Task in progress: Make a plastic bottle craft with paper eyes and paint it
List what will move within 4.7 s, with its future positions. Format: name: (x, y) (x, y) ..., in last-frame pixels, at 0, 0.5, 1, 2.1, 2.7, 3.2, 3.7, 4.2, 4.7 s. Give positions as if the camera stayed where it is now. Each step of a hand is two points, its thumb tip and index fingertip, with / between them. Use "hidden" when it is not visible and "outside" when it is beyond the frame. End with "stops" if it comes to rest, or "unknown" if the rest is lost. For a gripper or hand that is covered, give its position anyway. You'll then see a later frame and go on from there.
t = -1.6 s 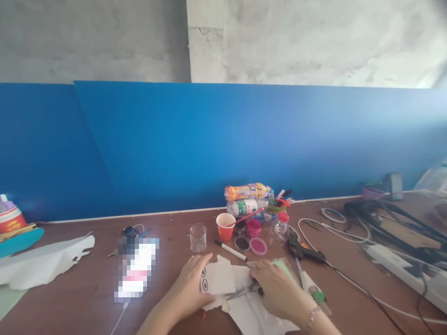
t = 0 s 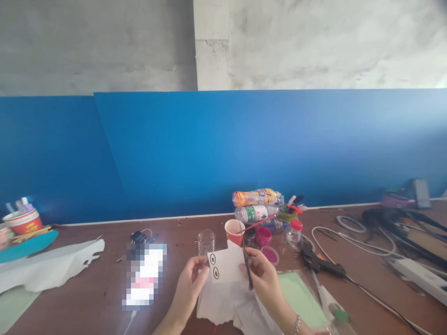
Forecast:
black-handled scissors: (247, 266) (249, 269) (230, 299) (226, 300) (227, 298) (228, 297) (234, 281) (237, 278) (233, 288)
small white paper with drawn eyes: (223, 264) (205, 247) (213, 252) (219, 263) (222, 267) (216, 274) (225, 293) (227, 281) (212, 262)
left hand: (208, 267)/(208, 260) (197, 258)/(198, 265) (205, 263)/(204, 275) (212, 268)/(207, 279) (216, 272)/(210, 283) (217, 274)/(212, 284) (227, 291)/(218, 299) (228, 293)/(221, 296) (210, 271)/(205, 279)
right hand: (239, 264)/(241, 253) (237, 275)/(241, 262) (222, 311)/(222, 298) (214, 303)/(217, 300) (214, 302)/(216, 302) (214, 296)/(220, 301) (224, 286)/(230, 298) (228, 280)/(231, 291) (227, 296)/(223, 293)

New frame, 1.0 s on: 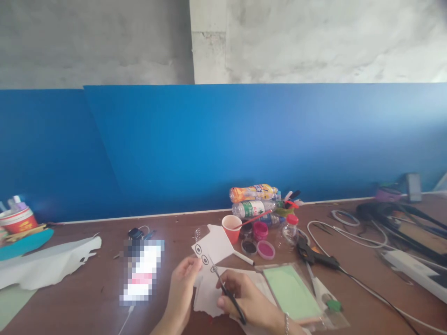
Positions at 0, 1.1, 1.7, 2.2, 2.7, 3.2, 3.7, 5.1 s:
black-handled scissors: (226, 292) (223, 294) (223, 292) (225, 291) (230, 275) (234, 272) (230, 282) (230, 288)
small white paper with drawn eyes: (210, 248) (216, 258) (219, 262) (212, 269) (222, 287) (224, 275) (209, 257) (211, 267)
left hand: (202, 258)/(201, 270) (209, 263)/(204, 274) (213, 267)/(208, 277) (214, 269)/(209, 279) (224, 285)/(215, 293) (225, 287)/(218, 290) (207, 266)/(202, 273) (211, 271)/(206, 274)
right hand: (219, 304)/(219, 292) (212, 297)/(215, 294) (211, 295)/(214, 295) (211, 290)/(217, 295) (220, 280)/(226, 292) (225, 275)/(228, 284) (224, 289)/(220, 287) (226, 295)/(225, 301)

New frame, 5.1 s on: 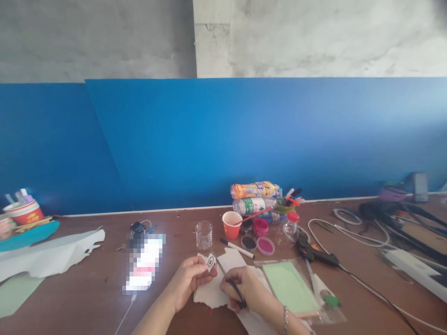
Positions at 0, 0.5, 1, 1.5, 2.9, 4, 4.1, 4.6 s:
left hand: (211, 265)/(206, 268) (215, 262)/(217, 271) stops
right hand: (225, 289)/(224, 294) (215, 287)/(216, 287) (214, 285)/(214, 286) (212, 285)/(215, 286) (214, 283)/(215, 288) (215, 284)/(216, 289) (215, 283)/(215, 290) (214, 280)/(215, 287)

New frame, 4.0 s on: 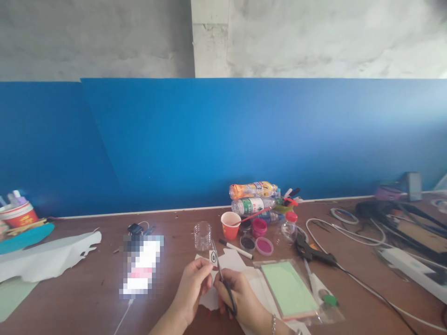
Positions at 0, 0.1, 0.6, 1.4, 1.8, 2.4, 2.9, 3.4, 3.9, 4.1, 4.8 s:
left hand: (214, 263)/(214, 272) (214, 263)/(213, 274) (217, 265)/(214, 275) (214, 264)/(210, 273) (213, 263)/(213, 271) (210, 261)/(211, 269) (208, 258)/(206, 267) (211, 258)/(214, 271) (210, 263)/(212, 275) stops

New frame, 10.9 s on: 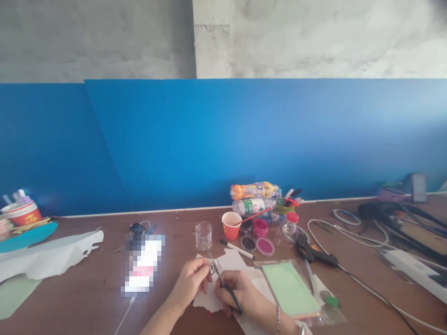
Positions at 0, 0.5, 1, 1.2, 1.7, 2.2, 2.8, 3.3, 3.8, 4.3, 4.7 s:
left hand: (212, 264)/(211, 278) (211, 265)/(210, 279) (211, 264)/(209, 275) (211, 263)/(212, 271) stops

